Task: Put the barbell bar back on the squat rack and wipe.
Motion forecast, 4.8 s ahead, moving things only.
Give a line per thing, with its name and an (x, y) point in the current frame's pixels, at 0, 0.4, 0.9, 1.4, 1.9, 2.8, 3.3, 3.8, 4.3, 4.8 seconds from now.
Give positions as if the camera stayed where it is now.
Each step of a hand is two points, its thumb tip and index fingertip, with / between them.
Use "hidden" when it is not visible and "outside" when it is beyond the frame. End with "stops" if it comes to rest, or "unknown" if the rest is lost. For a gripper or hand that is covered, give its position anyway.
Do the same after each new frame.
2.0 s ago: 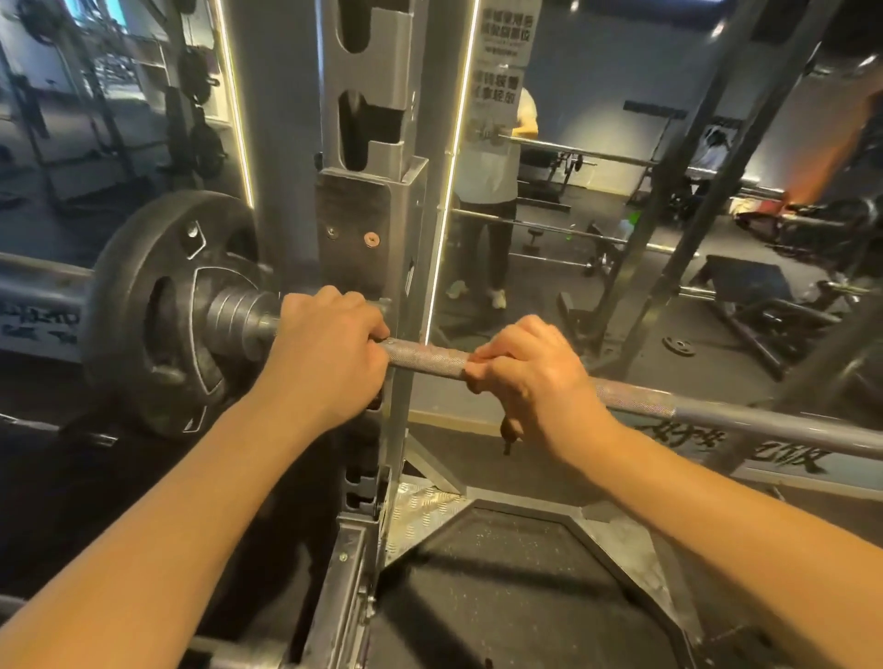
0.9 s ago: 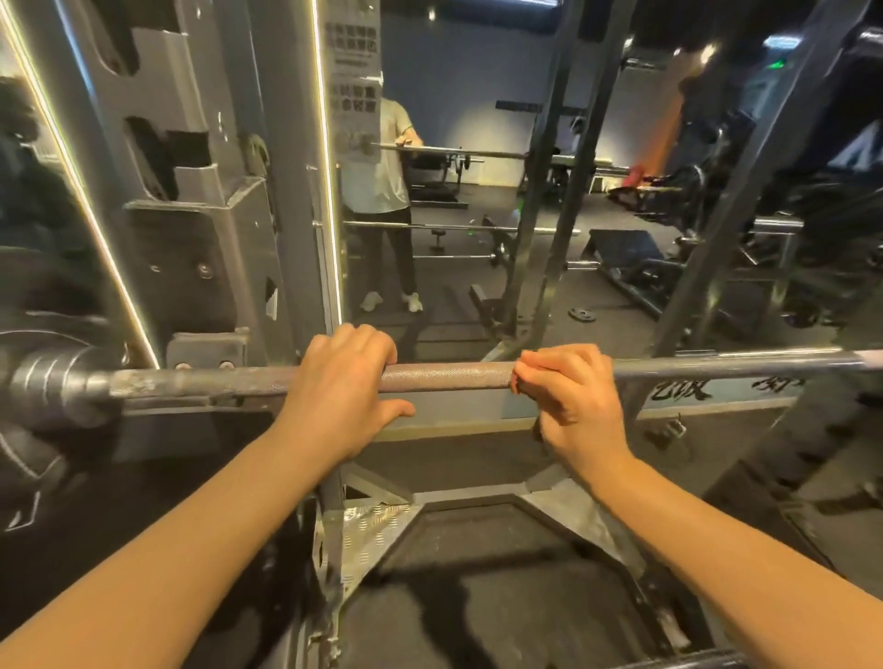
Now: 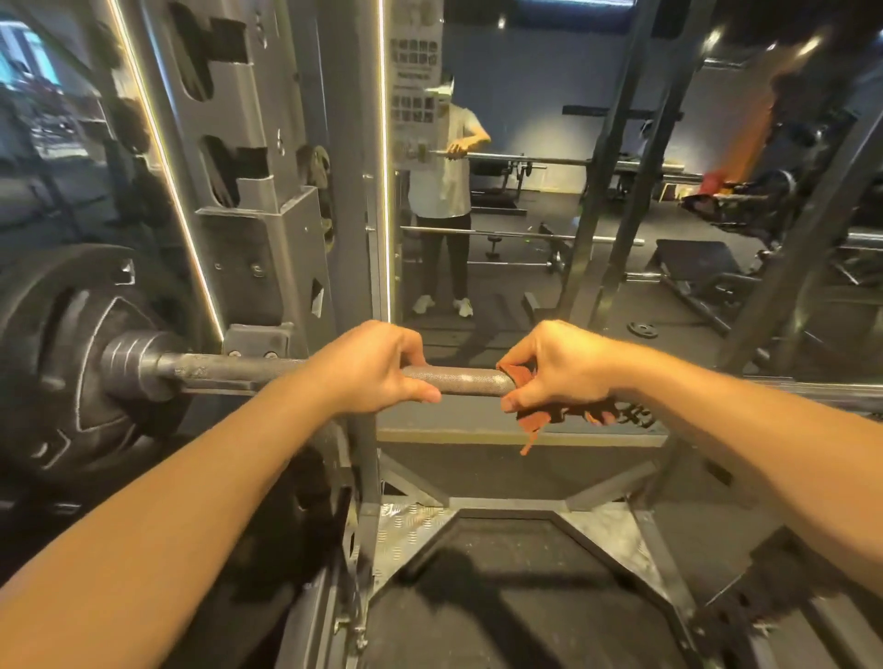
reddish-brown towel: (541, 411) (532, 409) (468, 405) (458, 402) (520, 408) (314, 400) (278, 392) outside outside outside
long steel barbell bar: (552, 385) (557, 384) (554, 385) (572, 384) (570, 385) (237, 370) (184, 381) (294, 379) stops
left hand: (442, 395)/(423, 375) (442, 394)/(429, 369) (405, 385)/(399, 355) (404, 388)/(395, 360) (399, 388)/(394, 358) (193, 349)/(208, 364) (156, 402)/(199, 357) outside outside outside
right hand: (501, 405)/(512, 397) (524, 389)/(511, 364) (449, 392)/(448, 382) (453, 397)/(447, 381) (512, 386)/(502, 380) (274, 371)/(279, 370) (239, 369)/(221, 370) (97, 624)/(44, 653) outside outside

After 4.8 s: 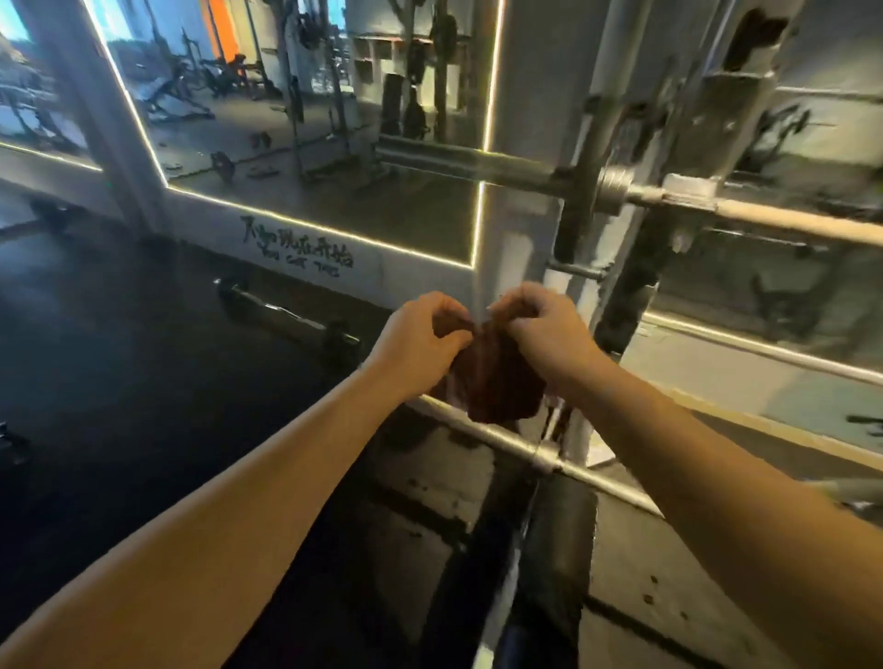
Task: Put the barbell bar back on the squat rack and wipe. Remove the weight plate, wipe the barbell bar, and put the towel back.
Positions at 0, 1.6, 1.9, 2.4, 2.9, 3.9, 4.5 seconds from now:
reddish-brown towel: (494, 372) (539, 188) (454, 168) (352, 159) (290, 264) (325, 468) (311, 307)
black weight plate: (586, 186) (544, 157) (458, 148) (343, 124) (289, 231) (322, 448) (278, 320)
left hand: (471, 337)/(470, 318) (577, 127)/(597, 116) (494, 123)/(517, 111) (388, 99)/(397, 92) (316, 221)/(329, 218) (325, 434)/(339, 435) (313, 304)/(325, 304)
right hand: (512, 333)/(492, 316) (547, 136)/(568, 114) (460, 120)/(481, 107) (353, 111)/(368, 97) (297, 232)/(316, 228) (331, 452)/(341, 448) (331, 290)/(328, 294)

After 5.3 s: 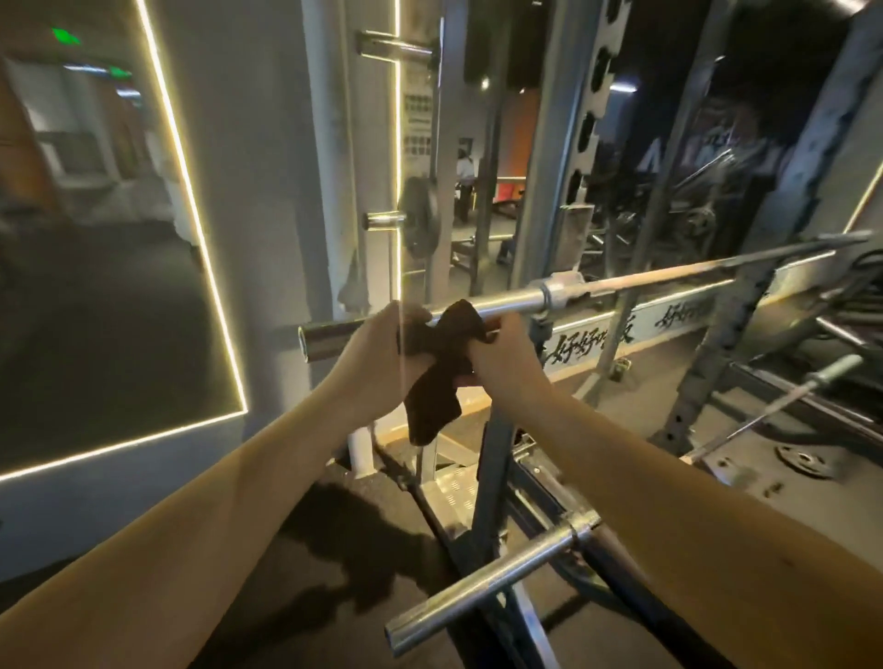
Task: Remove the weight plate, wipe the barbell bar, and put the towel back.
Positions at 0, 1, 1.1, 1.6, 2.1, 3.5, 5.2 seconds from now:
reddish-brown towel: (443, 367) (515, 295) (526, 309) (509, 305) (507, 302) (470, 302) hidden
long steel barbell bar: (635, 280) (613, 279) (613, 279) (613, 277) (613, 275) (574, 275) hidden
left hand: (433, 353)/(433, 320) (497, 320)/(475, 293) (498, 320)/(474, 296) (493, 324)/(466, 310) (483, 314)/(459, 317) (333, 316)/(324, 351) unknown
right hand: (460, 342)/(479, 328) (524, 291)/(518, 290) (530, 324)/(528, 295) (514, 295)/(509, 295) (508, 307)/(513, 284) (457, 295)/(463, 293) unknown

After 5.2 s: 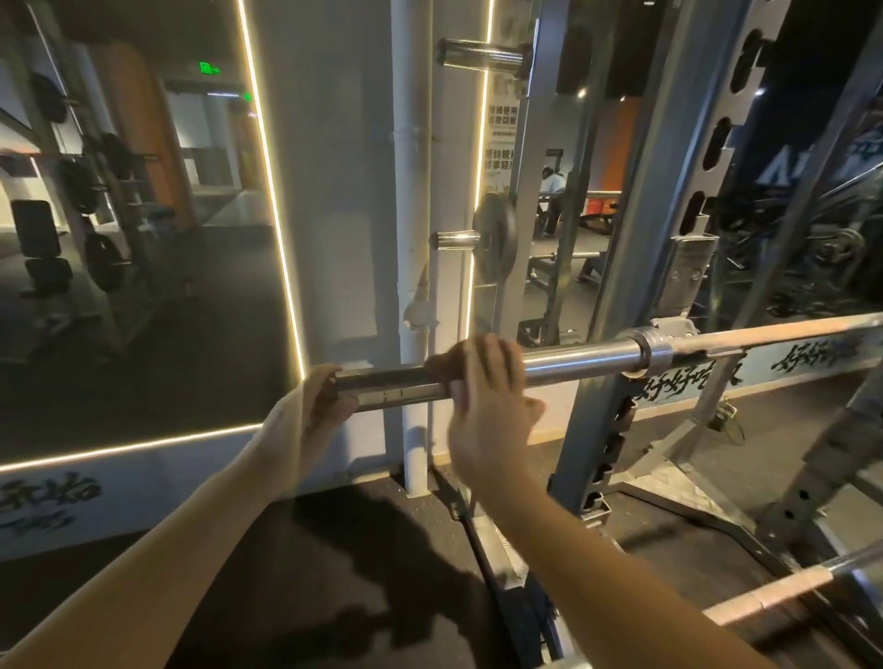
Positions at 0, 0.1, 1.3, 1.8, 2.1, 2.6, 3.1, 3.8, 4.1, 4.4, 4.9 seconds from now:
reddish-brown towel: hidden (399, 372) (522, 362) (431, 371) (376, 385) (596, 352) (420, 382) (613, 381) (569, 348) (392, 385) (453, 616)
long steel barbell bar: hidden (661, 350) (692, 346) (666, 348) (678, 348) (692, 347) (707, 346) (743, 343) (734, 350) (695, 361) (722, 387)

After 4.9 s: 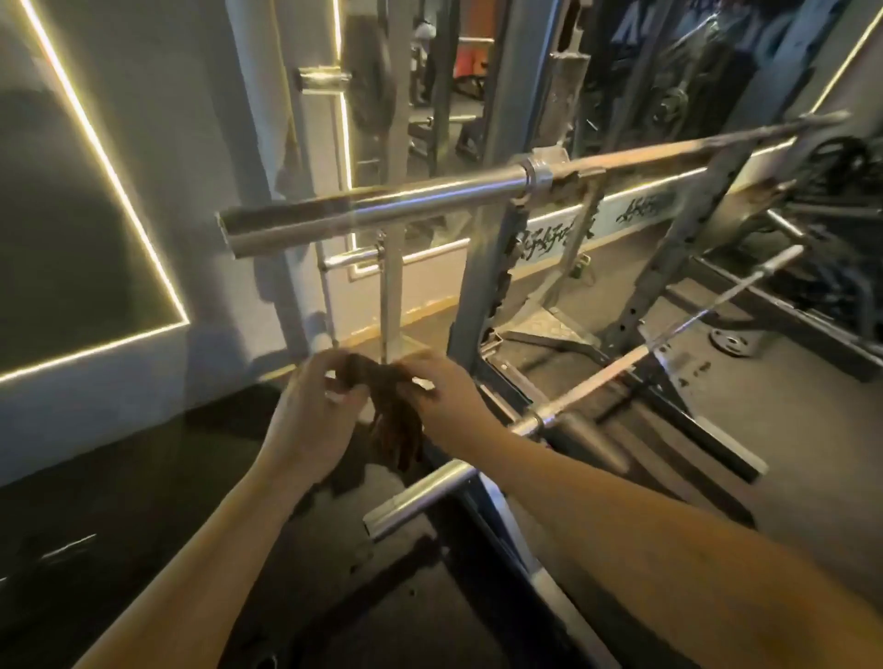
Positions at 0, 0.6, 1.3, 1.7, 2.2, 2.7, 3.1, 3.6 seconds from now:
reddish-brown towel: (390, 411) outside outside outside outside outside outside outside
left hand: (373, 379)/(375, 365) outside outside outside outside outside outside outside
right hand: (403, 386)/(389, 378) outside outside outside outside outside outside outside

